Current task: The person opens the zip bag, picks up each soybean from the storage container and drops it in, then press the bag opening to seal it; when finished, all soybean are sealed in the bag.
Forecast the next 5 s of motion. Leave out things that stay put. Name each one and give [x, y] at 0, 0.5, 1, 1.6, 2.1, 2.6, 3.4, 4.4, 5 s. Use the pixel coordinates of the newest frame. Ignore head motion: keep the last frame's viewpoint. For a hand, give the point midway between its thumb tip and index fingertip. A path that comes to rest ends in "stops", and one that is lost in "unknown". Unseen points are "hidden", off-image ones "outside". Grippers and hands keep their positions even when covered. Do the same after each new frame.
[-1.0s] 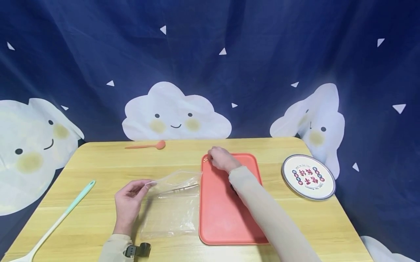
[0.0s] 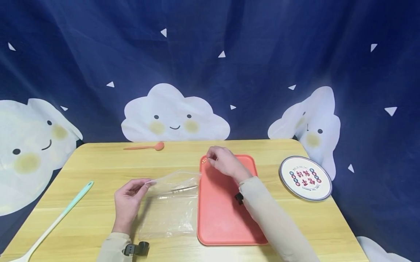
soybean: [209, 159] [186, 171] [176, 178] hidden hidden hidden hidden hidden hidden
soybean: hidden hidden hidden hidden hidden [205, 160] [211, 161] [184, 173] [174, 181]
right hand: [206, 160] [185, 172] [176, 180] [198, 156] [205, 162] [204, 162] [210, 162] [183, 175] [171, 181]

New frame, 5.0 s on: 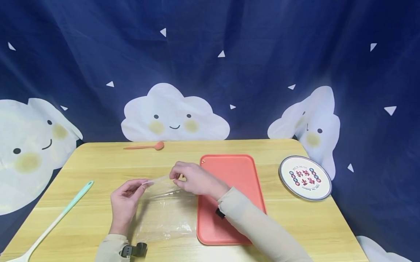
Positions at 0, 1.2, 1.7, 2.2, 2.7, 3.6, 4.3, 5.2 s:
soybean: hidden hidden [206, 160] [212, 160] [206, 162] [174, 179] hidden hidden
right hand: [171, 181] [202, 162] [205, 161] [211, 159] [205, 164] [172, 181] [188, 163] [202, 163]

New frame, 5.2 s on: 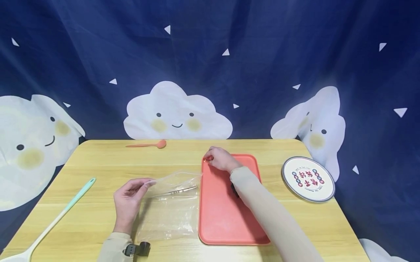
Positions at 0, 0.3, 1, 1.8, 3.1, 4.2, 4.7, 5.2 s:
soybean: hidden [207, 162] [212, 161] [204, 165] [178, 180] hidden hidden hidden
right hand: [204, 162] [205, 164] [211, 162] [202, 167] [176, 180] [204, 160] [208, 162] [211, 163]

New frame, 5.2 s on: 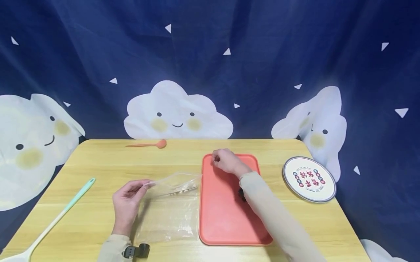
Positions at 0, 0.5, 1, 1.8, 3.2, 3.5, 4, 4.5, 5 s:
clear plastic zip bag: [169, 208] [170, 208] [170, 208] [170, 208] [170, 208] [171, 203] [175, 197] [175, 207] [176, 207]
soybean: [213, 161] [213, 161] [199, 169] [179, 179] hidden hidden hidden hidden hidden
left hand: [145, 185] [146, 185] [147, 186] [149, 185] [145, 184] [141, 182] [143, 180] [164, 180] [168, 181]
right hand: [212, 163] [211, 163] [197, 170] [177, 181] [197, 179] [198, 178] [203, 169] [174, 178] [175, 182]

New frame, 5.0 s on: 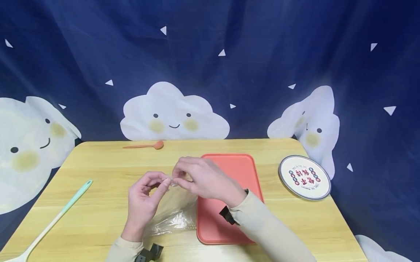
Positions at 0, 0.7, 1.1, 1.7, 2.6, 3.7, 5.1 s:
clear plastic zip bag: [173, 206] [173, 207] [172, 209] [169, 210] [165, 209] [168, 204] [172, 207]
left hand: [166, 180] [165, 183] [162, 184] [148, 182] [135, 181] [137, 181] [166, 183]
right hand: [173, 182] [170, 184] [172, 184] [186, 181] [203, 180] [210, 174] [174, 183]

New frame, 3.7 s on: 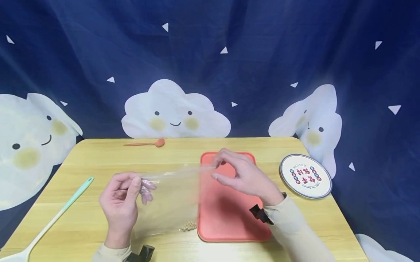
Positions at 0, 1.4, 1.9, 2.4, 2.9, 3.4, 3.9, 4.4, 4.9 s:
left hand: [138, 179] [168, 181] [166, 183] [153, 179] [143, 178] [139, 177] [130, 175] [138, 163] [145, 160]
right hand: [211, 173] [175, 182] [175, 183] [189, 179] [204, 178] [208, 177] [206, 174] [191, 161] [193, 161]

